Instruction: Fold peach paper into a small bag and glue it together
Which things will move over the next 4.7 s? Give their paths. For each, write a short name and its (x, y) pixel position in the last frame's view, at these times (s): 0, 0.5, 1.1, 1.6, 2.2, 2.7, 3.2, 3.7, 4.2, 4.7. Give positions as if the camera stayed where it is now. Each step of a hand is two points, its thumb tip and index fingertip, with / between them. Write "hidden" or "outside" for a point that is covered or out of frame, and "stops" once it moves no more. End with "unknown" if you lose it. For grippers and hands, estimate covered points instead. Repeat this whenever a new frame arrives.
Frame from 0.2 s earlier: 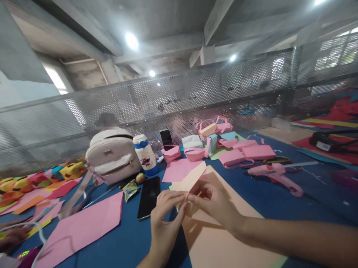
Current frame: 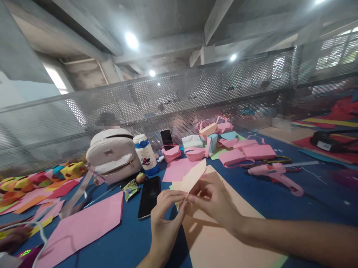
small folded peach paper: (193, 185) (188, 178) (195, 161) (203, 175) (204, 181) (204, 182) (202, 183) (199, 178) stops
left hand: (185, 200)/(188, 199) (188, 205)/(168, 172) (198, 191)/(170, 154) (200, 194)/(172, 161) (192, 190)/(194, 187) (192, 190)/(194, 188) (192, 189)/(192, 187) (206, 198)/(182, 168) (201, 205)/(179, 169) (203, 210)/(181, 168)
right hand: (187, 196)/(189, 199) (187, 184)/(189, 186) (193, 165)/(194, 165) (199, 182)/(194, 176) (199, 188)/(199, 188) (200, 185)/(204, 190) (202, 188)/(205, 184) (202, 182)/(201, 181) (204, 184)/(202, 181) (204, 187)/(200, 181)

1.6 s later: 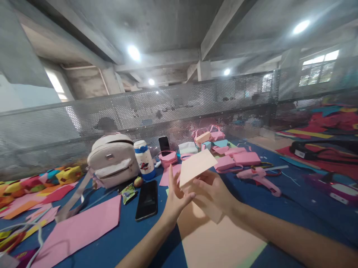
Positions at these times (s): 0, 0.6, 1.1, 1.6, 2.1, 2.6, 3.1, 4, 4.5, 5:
small folded peach paper: (197, 176) (197, 181) (197, 181) (196, 182) (194, 178) (195, 178) (195, 176) (193, 171) (192, 169) (190, 165)
left hand: (194, 191)/(170, 164) (188, 188)/(189, 185) (187, 188)/(189, 186) (187, 187)/(188, 185) (199, 195)/(180, 170) (194, 200)/(176, 172) (196, 204)/(178, 171) (199, 195)/(177, 167) (194, 190)/(175, 167) (190, 187)/(175, 168)
right hand: (193, 181)/(189, 176) (193, 186)/(193, 187) (194, 184)/(197, 188) (196, 186)/(198, 183) (196, 181)/(195, 180) (197, 182)/(195, 180) (197, 185)/(194, 180) (196, 185)/(193, 181) (195, 183)/(194, 183) (195, 183)/(195, 184)

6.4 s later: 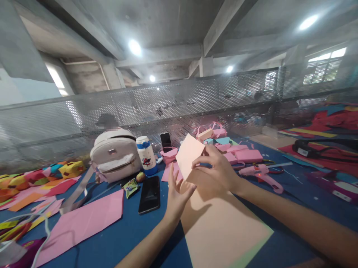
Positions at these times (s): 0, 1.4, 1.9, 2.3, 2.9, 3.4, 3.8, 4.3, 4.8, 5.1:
small folded peach paper: (190, 160) (187, 168) (188, 169) (188, 171) stops
left hand: (194, 183)/(173, 163) (191, 189)/(182, 163) (197, 191)/(186, 166) (199, 190)/(187, 167) (200, 191)/(188, 167) (200, 189)/(187, 167) (200, 189)/(186, 167) (200, 190)/(188, 167) stops
right hand: (194, 164)/(193, 168) (186, 169)/(184, 171) (190, 171)/(188, 174) (190, 174)/(190, 175) (191, 173)/(192, 178) (191, 176)/(192, 179) (191, 176)/(192, 179) (192, 177)/(191, 181) stops

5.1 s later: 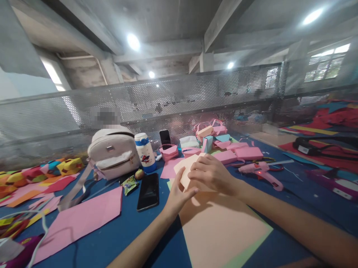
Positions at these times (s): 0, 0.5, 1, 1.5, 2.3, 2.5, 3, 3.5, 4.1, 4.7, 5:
right hand: (191, 176)/(189, 177) (190, 176)/(191, 180) (190, 175)/(192, 179) (189, 178)/(189, 180) (188, 179)/(190, 182) (190, 174)/(189, 176) (189, 180)/(190, 186) (189, 182)/(188, 185) (188, 184)/(189, 187) (188, 186)/(191, 189) (187, 186)/(190, 190)

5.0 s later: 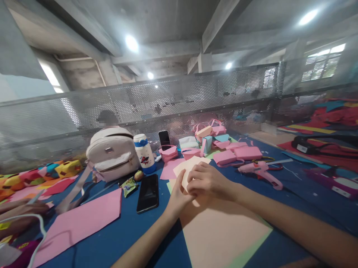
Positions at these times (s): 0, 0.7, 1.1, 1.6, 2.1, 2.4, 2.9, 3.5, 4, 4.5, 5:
left hand: (197, 192)/(188, 167) (197, 191)/(185, 169) (197, 192)/(188, 168) (198, 188)/(185, 170) (197, 188)/(185, 169) (198, 186)/(185, 170) (198, 186)/(185, 169) (198, 186)/(186, 168) (197, 187)/(183, 167) (195, 187)/(183, 166) (191, 182)/(186, 167)
right hand: (187, 187)/(190, 191) (187, 186)/(189, 191) (190, 193)/(187, 192) (188, 182)/(190, 184) (188, 183)/(189, 188) (192, 172)/(192, 176) (191, 178)/(192, 180) (191, 176)/(192, 182) (190, 188)/(190, 188) (191, 186)/(192, 188) (202, 167)/(202, 172)

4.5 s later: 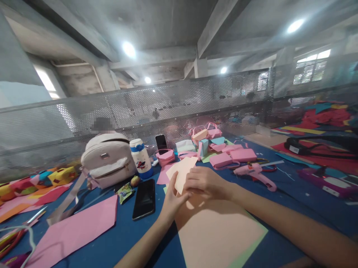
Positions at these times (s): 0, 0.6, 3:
small folded peach paper: (183, 173) (186, 177) (190, 179)
right hand: (186, 190)/(187, 192) (197, 171)/(197, 176) (202, 196)/(197, 193)

